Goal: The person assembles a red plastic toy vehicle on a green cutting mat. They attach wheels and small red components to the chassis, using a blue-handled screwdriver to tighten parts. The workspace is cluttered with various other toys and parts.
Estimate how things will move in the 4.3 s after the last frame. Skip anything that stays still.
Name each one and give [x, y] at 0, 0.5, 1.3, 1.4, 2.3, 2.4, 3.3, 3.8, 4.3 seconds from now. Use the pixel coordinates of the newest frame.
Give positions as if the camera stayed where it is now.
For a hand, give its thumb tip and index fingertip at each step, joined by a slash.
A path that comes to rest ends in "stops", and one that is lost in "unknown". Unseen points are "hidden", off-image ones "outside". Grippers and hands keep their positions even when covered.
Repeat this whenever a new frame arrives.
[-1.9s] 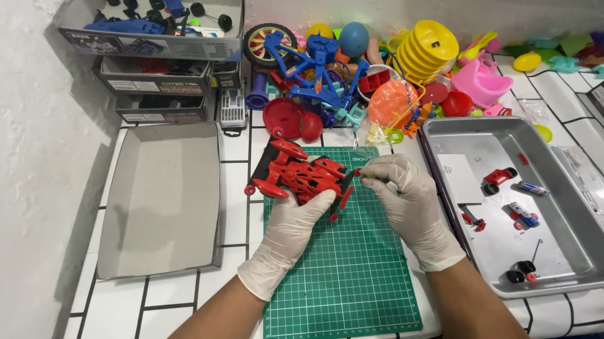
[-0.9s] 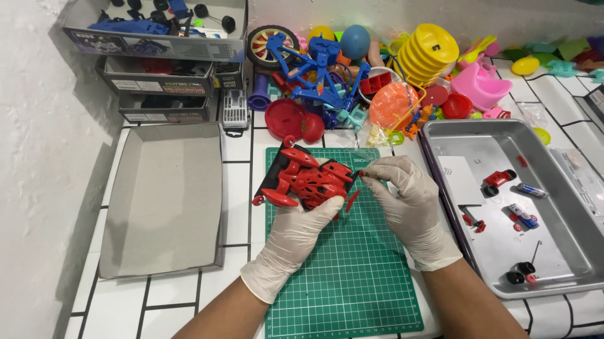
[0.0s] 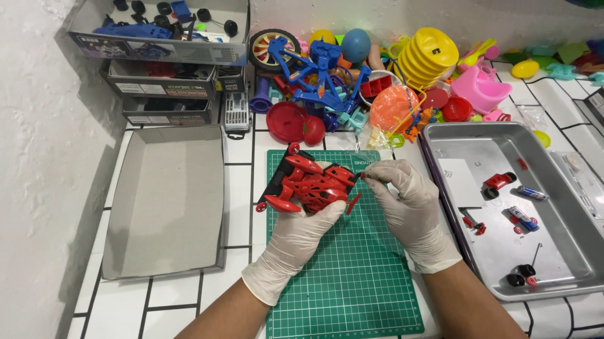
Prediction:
red toy car chassis: [308, 186] [309, 187] [310, 189] [309, 186] [307, 186] [308, 185] [308, 184] [311, 187] [294, 168]
left hand: [346, 203]/[324, 163] [343, 207]/[325, 168] [347, 207]/[329, 166] [343, 205]/[326, 166] [349, 202]/[325, 160] [346, 205]/[326, 164] [350, 200]/[325, 159] [352, 205]/[331, 164] [325, 175]/[311, 161]
right hand: [364, 175]/[368, 177] [363, 176]/[369, 178] [365, 177]/[369, 179] [365, 178]/[370, 175] [367, 177]/[367, 179] [366, 176]/[367, 179] [367, 177]/[367, 180] [365, 178]/[366, 180] [397, 163]/[398, 153]

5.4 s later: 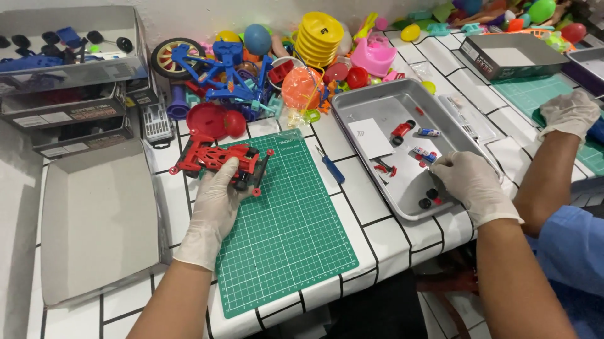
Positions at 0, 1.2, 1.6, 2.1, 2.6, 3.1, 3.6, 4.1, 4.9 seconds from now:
red toy car chassis: [220, 161] [207, 155] [203, 154] [209, 154] [207, 154] [208, 155] [207, 155] [209, 155] [215, 156]
left hand: [235, 160]/[233, 152] [235, 154]/[229, 147] [233, 151]/[219, 141] [240, 155]/[220, 142] [241, 155]/[217, 139] [240, 156]/[215, 139] [239, 156]/[213, 138] [238, 155]/[211, 137] [247, 160]/[208, 141]
right hand: [434, 168]/[435, 170] [268, 159]/[267, 150] [267, 159]/[266, 149] [264, 165]/[266, 159] [257, 172]/[256, 170] stops

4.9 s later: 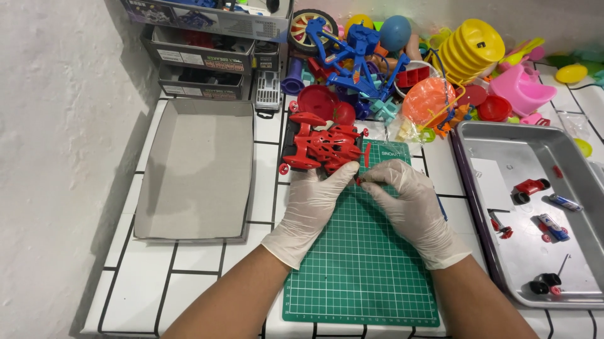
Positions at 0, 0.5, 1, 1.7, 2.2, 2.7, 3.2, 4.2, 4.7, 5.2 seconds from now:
red toy car chassis: [324, 148] [324, 148] [328, 150] [326, 147] [326, 151] [300, 140] [305, 140] [310, 142] [321, 147] [322, 147]
blue-handled screwdriver: [442, 206] [442, 206] [442, 206] [442, 206] [442, 206] [431, 190] [396, 187] [394, 189] stops
left hand: [357, 164]/[321, 129] [353, 159]/[330, 131] [360, 167]/[332, 133] [357, 164]/[339, 142] [357, 165]/[331, 139] [334, 141]/[308, 121] [335, 150]/[318, 131] [338, 149]/[321, 129] [349, 160]/[325, 132] [349, 160]/[326, 133]
right hand: [363, 183]/[364, 178] [365, 184]/[364, 181] [366, 185]/[366, 182] [366, 190]/[365, 186] [363, 191]/[366, 187] [418, 196]/[429, 193] [377, 190]/[380, 169] [375, 192]/[378, 180] stops

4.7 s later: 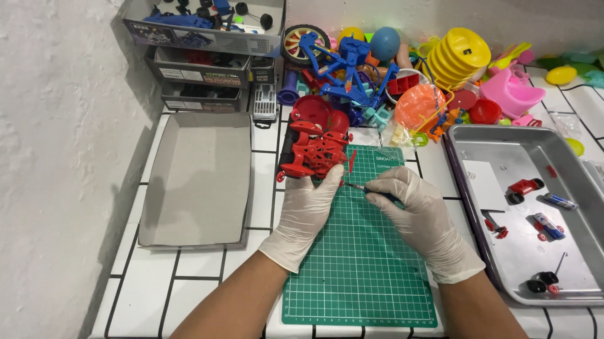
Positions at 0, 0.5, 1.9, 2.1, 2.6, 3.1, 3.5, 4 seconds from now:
red toy car chassis: [314, 153] [315, 154] [328, 177] stops
blue-handled screwdriver: [379, 193] [381, 194] [422, 166] stops
left hand: [342, 166]/[318, 139] [341, 165]/[319, 140] [364, 191]/[350, 168] [363, 190]/[351, 168] [361, 192]/[348, 169] [363, 189]/[351, 172] [365, 192]/[350, 169] [362, 188]/[351, 166]
right hand: [367, 195]/[366, 187] [369, 193]/[367, 186] [417, 171]/[430, 158] [414, 171]/[426, 158] [415, 170]/[428, 158] [416, 169]/[428, 158] [412, 170]/[424, 161] [418, 168]/[432, 160]

